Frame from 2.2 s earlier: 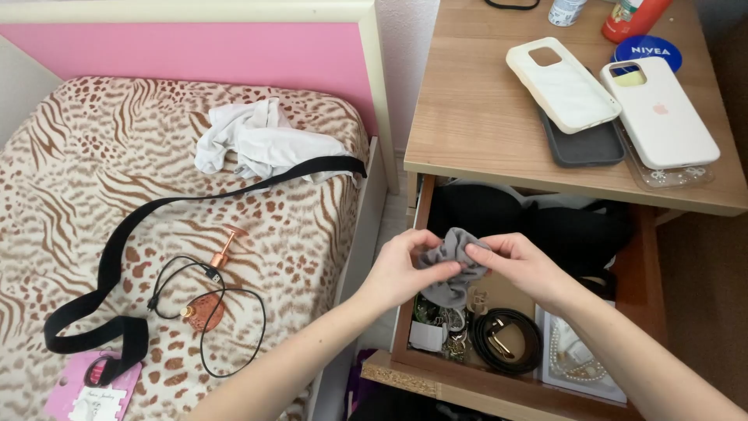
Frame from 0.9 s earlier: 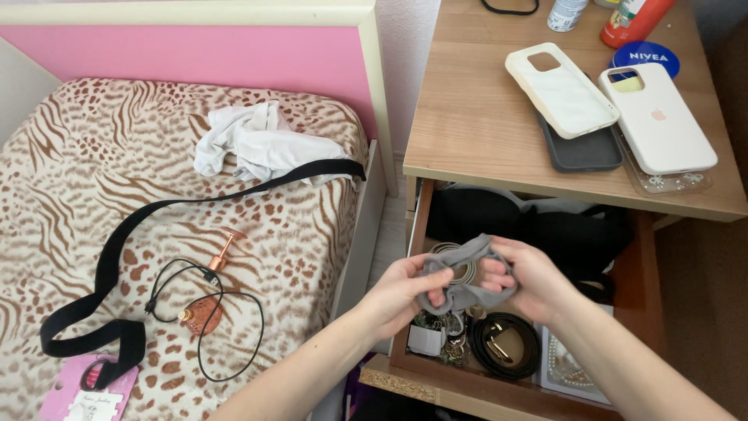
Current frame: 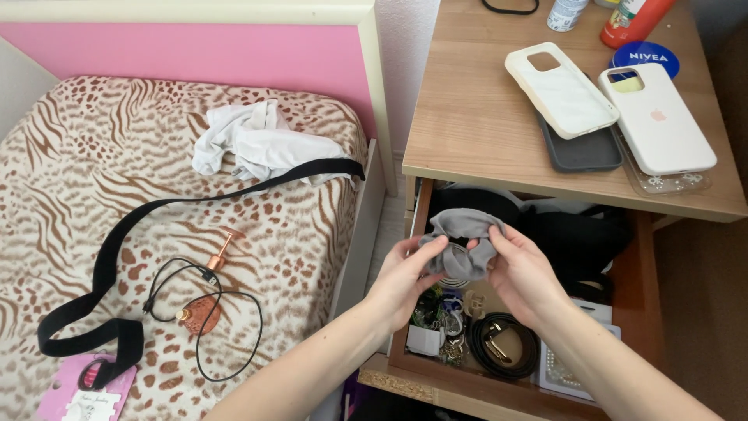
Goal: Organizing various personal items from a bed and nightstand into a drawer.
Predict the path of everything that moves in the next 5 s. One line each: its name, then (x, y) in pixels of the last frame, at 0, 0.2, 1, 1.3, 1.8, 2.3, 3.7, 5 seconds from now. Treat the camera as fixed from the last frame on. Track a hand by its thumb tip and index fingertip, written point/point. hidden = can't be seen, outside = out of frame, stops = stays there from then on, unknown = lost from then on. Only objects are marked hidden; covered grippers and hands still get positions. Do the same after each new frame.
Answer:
gray fabric scrunchie: (463, 243) (463, 242) (466, 244) (473, 245) (452, 270) (449, 308) (451, 336) (443, 327)
copper stand with round base: (221, 250) (221, 250) (221, 250) (221, 250) (221, 250) (221, 250) (221, 250) (256, 222)
left hand: (447, 236)/(430, 238) (446, 241)/(425, 250) (452, 234)/(444, 262) (448, 267)/(448, 257) (423, 253)/(439, 252) (422, 314)/(426, 287) (422, 346)/(429, 321) (264, 232)/(252, 223)
right hand: (492, 227)/(475, 226) (499, 228)/(482, 227) (483, 228)/(473, 229) (508, 229)/(492, 226) (463, 254)/(455, 275) (462, 315)/(458, 287) (463, 352)/(456, 319) (438, 237)/(430, 230)

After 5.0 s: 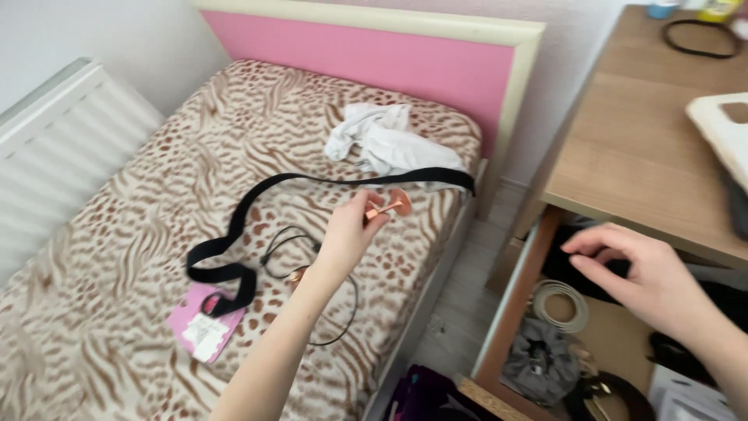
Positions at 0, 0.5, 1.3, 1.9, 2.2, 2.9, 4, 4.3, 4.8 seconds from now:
copper stand with round base: (387, 207) (641, 275) (584, 302) (570, 304) (568, 305) (578, 305) (668, 380) (646, 410) (625, 411)
left hand: (386, 218)/(378, 208) (660, 302)/(655, 267) (580, 299)/(583, 281) (563, 298)/(568, 289) (561, 300)/(567, 291) (554, 303)/(564, 300) (625, 403)/(604, 373) (597, 385)/(597, 375) (588, 377)/(593, 374)
right hand: (575, 265)/(567, 256) (629, 303)/(637, 239) (577, 300)/(576, 287) (566, 299)/(565, 284) (562, 306)/(566, 295) (574, 303)/(571, 291) (685, 385)/(669, 371) (664, 418)/(653, 414) outside

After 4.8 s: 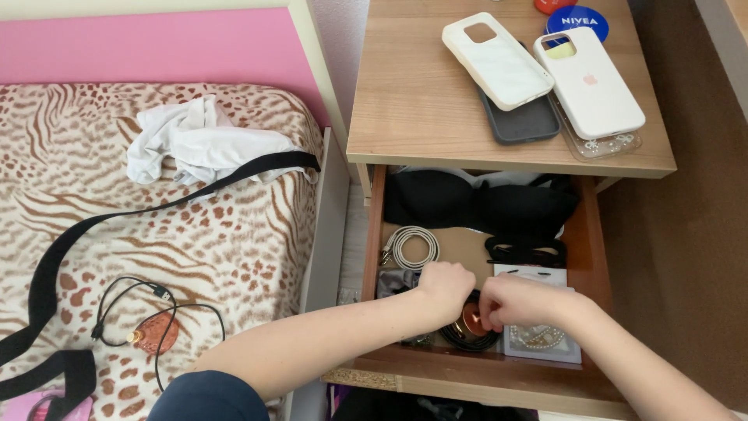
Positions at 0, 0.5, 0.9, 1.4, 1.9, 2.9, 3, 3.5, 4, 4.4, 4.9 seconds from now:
round orange perfume bottle: (154, 333) (154, 333) (154, 333) (154, 333) (155, 336) (261, 237) (375, 234) (471, 265) (466, 275) (455, 271) (455, 271)
left hand: (451, 298)/(455, 293) (459, 307)/(458, 293) (446, 260)/(441, 254) (358, 199)/(358, 212) (157, 334)/(135, 330) (254, 238)/(243, 227) (370, 231)/(360, 220) (465, 260)/(475, 255) (442, 266)/(455, 271) (451, 216)/(444, 206) (125, 283)/(131, 274)
right hand: (496, 320)/(487, 331) (472, 331)/(474, 333) (481, 321)/(479, 318) (437, 235)/(430, 232) (367, 208)/(359, 210) (464, 199)/(454, 194) (480, 207)/(466, 202) (559, 223)/(540, 217) (551, 221)/(532, 215) (538, 215)/(519, 207) (414, 179)/(399, 174)

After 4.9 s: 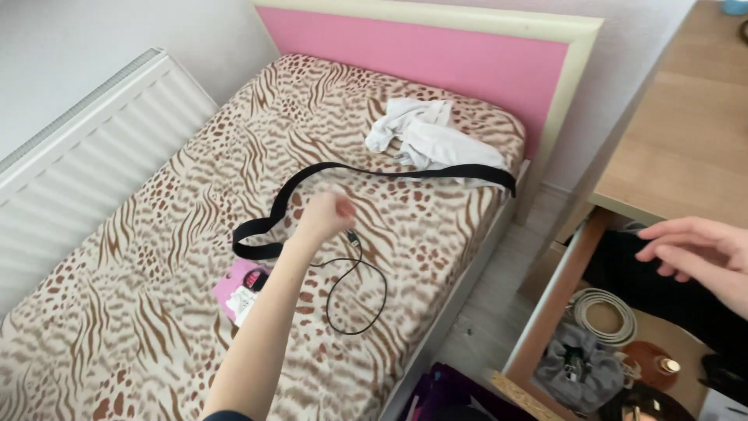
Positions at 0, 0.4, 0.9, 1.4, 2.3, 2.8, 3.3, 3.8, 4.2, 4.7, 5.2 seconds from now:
black USB cable: (351, 277) (344, 254) (431, 211) (498, 234) outside outside outside (745, 281) outside outside outside
left hand: (349, 221)/(354, 216) (354, 251)/(346, 250) (460, 193)/(472, 203) (484, 229)/(490, 236) (727, 247)/(703, 247) (702, 243)/(707, 240) (710, 331)/(695, 334) (723, 251)/(671, 264) (707, 286)/(693, 305) (740, 336)/(689, 328) (721, 246)/(670, 257)
right hand: (661, 248)/(640, 236) (593, 250)/(574, 244) (558, 251)/(578, 180) (674, 246)/(660, 272) outside outside outside/(729, 249) (735, 298)/(735, 346) outside (709, 286)/(694, 309) outside/(727, 353)

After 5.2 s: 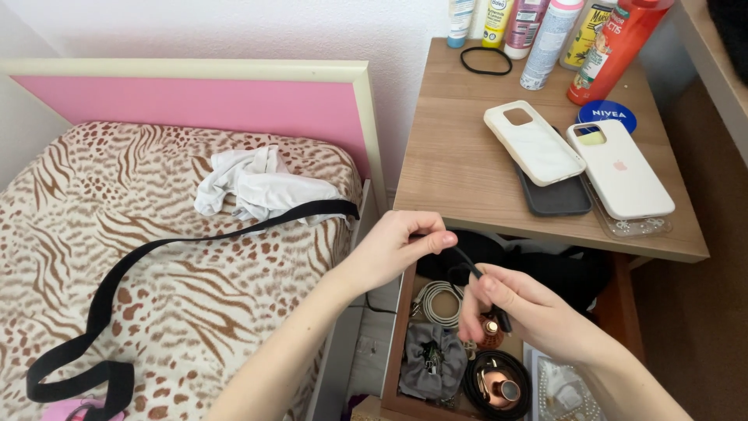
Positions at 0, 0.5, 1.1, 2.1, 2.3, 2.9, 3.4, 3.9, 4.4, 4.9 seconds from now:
black USB cable: (470, 264) (512, 230) (468, 287) (471, 292) (488, 278) (519, 230) (487, 270) (479, 292) (470, 289) (452, 348)
left hand: (457, 238)/(433, 256) (489, 304)/(473, 310) (458, 256)/(438, 265) (465, 278)/(461, 287) (463, 259)/(449, 277) (480, 275)/(482, 271) (506, 324)/(493, 320) (508, 301)/(484, 298) (484, 265)/(463, 271) (457, 325)/(437, 342)
right hand: (478, 278)/(482, 320) (515, 229)/(494, 230) (478, 281)/(469, 323) (482, 281)/(488, 327) (507, 275)/(523, 312) (524, 231)/(502, 237) (491, 265)/(472, 284) (489, 262)/(451, 289) (482, 269)/(477, 295) (457, 324)/(465, 350)

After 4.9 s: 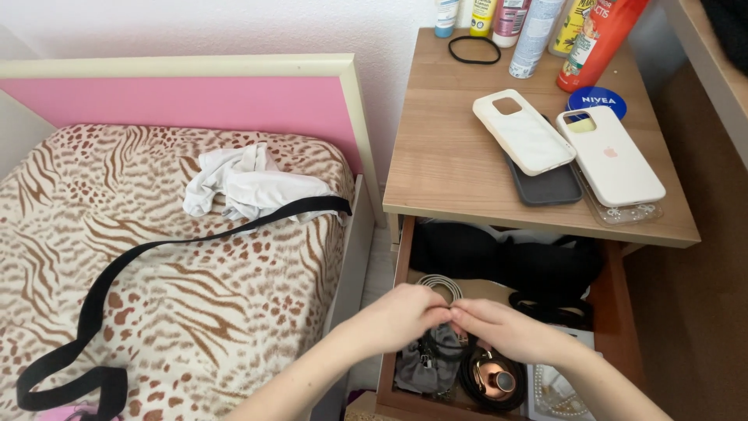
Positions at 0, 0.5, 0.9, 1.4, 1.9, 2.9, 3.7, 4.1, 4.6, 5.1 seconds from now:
black USB cable: (446, 334) (451, 289) (452, 310) (427, 252) (428, 250) hidden hidden hidden hidden hidden
left hand: (451, 312)/(431, 330) (446, 275)/(441, 286) (451, 301)/(435, 308) (416, 245)/(408, 245) (420, 242)/(410, 250) (419, 227)/(425, 230) (419, 241)/(425, 220) (407, 264)/(412, 233) (407, 271)/(413, 240) (407, 273)/(415, 245)
right hand: (451, 311)/(459, 336) (456, 283)/(460, 283) (452, 301)/(468, 310) (460, 265)/(451, 250) (438, 273)/(425, 262) (443, 279)/(426, 261) (421, 259)/(418, 237) (414, 245)/(410, 229) (407, 225)/(396, 206) (462, 256)/(433, 240)

